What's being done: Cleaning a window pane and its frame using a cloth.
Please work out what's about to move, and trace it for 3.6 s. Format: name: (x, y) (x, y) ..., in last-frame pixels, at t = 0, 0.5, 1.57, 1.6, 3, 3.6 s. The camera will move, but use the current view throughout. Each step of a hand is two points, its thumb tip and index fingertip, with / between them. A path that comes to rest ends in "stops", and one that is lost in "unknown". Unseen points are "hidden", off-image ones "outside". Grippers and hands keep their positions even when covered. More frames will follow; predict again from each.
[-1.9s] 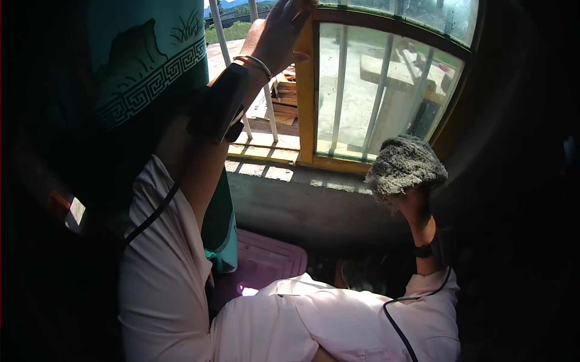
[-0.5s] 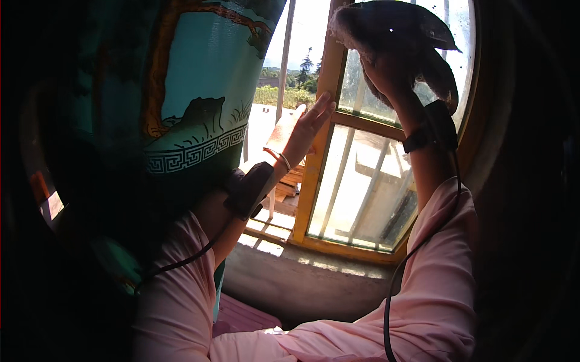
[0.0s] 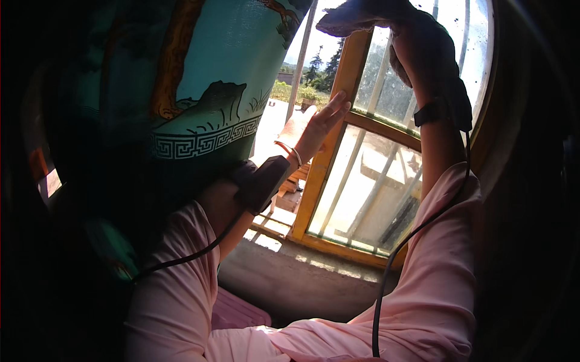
gray cleaning cloth: (399, 23) (417, 43) (428, 46) (425, 46) (403, 86) (406, 30)
left hand: (335, 155)/(353, 100) (333, 155)/(348, 98) (328, 130)/(347, 98) (325, 122)/(344, 98) (353, 142)/(370, 107) (346, 114)/(324, 86)
right hand: (392, 26)/(396, 19) (429, 21)/(434, 23) (428, 6)/outside (423, 10)/(428, 3) (394, 94)/(413, 80) outside

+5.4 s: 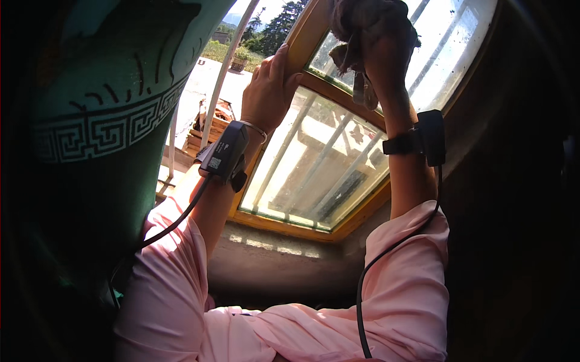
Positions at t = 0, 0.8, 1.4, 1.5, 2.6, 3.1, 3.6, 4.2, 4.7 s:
gray cleaning cloth: (364, 32) (377, 19) (441, 64) (397, 83) (437, 60) (360, 46) (384, 3) (453, 15) (459, 51)
left hand: (297, 77)/(282, 48) (291, 76)/(277, 47) (296, 76)/(283, 47) (291, 75)/(277, 47) (296, 78)/(280, 49) (297, 79)/(281, 48) (299, 81)/(283, 50) (301, 81)/(286, 51) (318, 82)/(304, 49)
right hand: (361, 28)/(368, 25) outside (431, 61)/(441, 56) (394, 91)/(409, 76) (430, 56)/(437, 51) (379, 35)/(385, 25) (382, 4)/outside outside (472, 51)/(474, 45)

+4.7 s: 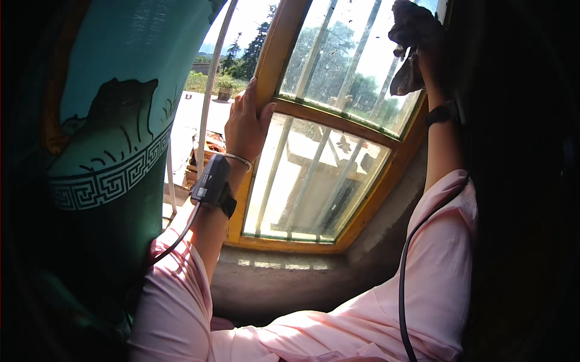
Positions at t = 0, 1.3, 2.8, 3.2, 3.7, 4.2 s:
gray cleaning cloth: (414, 38) (288, 223) (327, 225) (296, 175) (311, 149) (305, 240)
left hand: (287, 104)/(269, 77) (266, 97)/(249, 77) unknown
right hand: (427, 34)/(427, 27) (284, 228)/(281, 219) (330, 225)/(336, 215) (273, 183)/(278, 174) (289, 151)/(296, 143) (306, 237)/(305, 226)

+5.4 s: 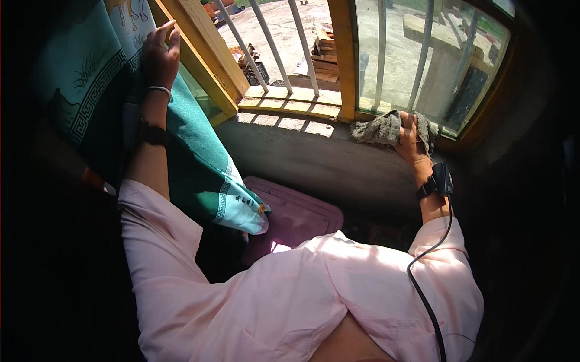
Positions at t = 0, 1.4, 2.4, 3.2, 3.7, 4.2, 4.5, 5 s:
gray cleaning cloth: (391, 130) (392, 129) (396, 125) (395, 134) (391, 132) (368, 119) (285, 99) (128, 98)
teal patterned curtain: (122, 104) (104, 193) (91, 197) (77, 150) (62, 187) (42, 184) stops
wood-framed window sash with tall pane: (195, 72) (195, 72) (195, 72) (195, 72) (195, 72) (133, 98) (137, 104) (128, 113)
left hand: (178, 34)/(172, 25) (104, 181)/(100, 179) (118, 175)/(102, 160) (112, 113)/(113, 122) (87, 141)/(100, 138) (71, 135)/(83, 120) (75, 129)/(88, 117) (71, 136)/(83, 126)
right hand: (394, 135)/(390, 122) (395, 131)/(394, 121) (400, 129)/(399, 120) (397, 137)/(399, 126) (399, 134)/(400, 124) (367, 120)/(366, 109) (289, 105)/(283, 93) (117, 95)/(119, 86)

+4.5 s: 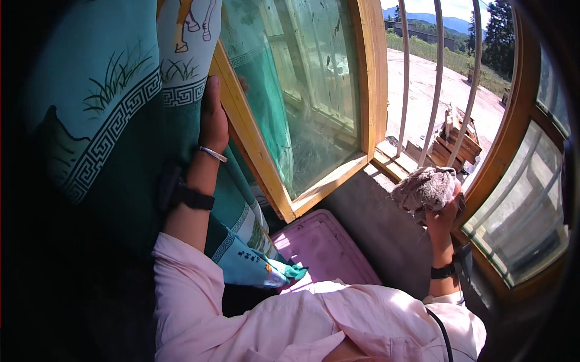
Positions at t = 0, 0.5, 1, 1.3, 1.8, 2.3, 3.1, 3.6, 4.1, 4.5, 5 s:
gray cleaning cloth: (428, 190) (285, 85) (304, 141) (310, 42) (257, 50) outside (310, 132) (324, 18) (314, 161) (282, 90) (307, 120)
wood-framed window sash with tall pane: (295, 100) (279, 101) (281, 91) (280, 75) (282, 64) (283, 65) (279, 76) (277, 102) (282, 107) (283, 129) (283, 103)
left hand: (212, 76)/(230, 72) (201, 79)/(219, 77) (205, 77)/(221, 74) (203, 85)/(218, 82) (203, 86)/(209, 86) (210, 88)/(220, 84) (199, 81)/(217, 77) (199, 83)/(207, 77) (187, 78)/(211, 73) (194, 81)/(194, 73) (190, 70)/(208, 66)
right hand: (427, 197)/(430, 185) (276, 73)/(281, 65) (290, 143)/(298, 122) (297, 37)/(310, 20) (241, 61)/(237, 40) outside (300, 130)/(306, 114) (218, 3)/outside (311, 163)/(307, 148) (262, 107)/(265, 90) (297, 112)/(304, 96)

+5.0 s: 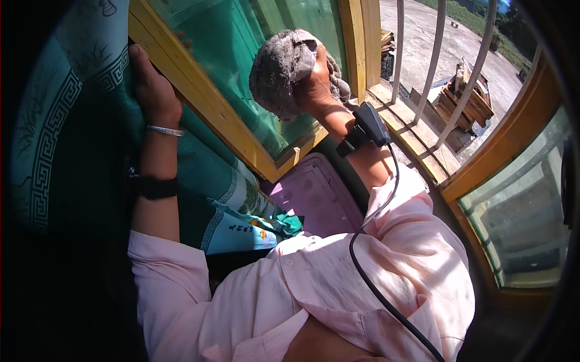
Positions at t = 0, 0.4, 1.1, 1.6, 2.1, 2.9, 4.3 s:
gray cleaning cloth: (290, 72) (333, 19) outside hidden hidden outside outside
wood-framed window sash with tall pane: (254, 59) (251, 48) outside outside outside (247, 35) (256, 18)
left hand: (130, 50)/(158, 33) (125, 55)/(148, 40) (153, 50)/(160, 41) (168, 55)/(169, 43) (194, 32)/(189, 16) (141, 48)/(161, 37) (143, 58)/(166, 43)
right hand: (276, 64)/(285, 43) (319, 27)/(322, 20) (226, 6)/outside unknown

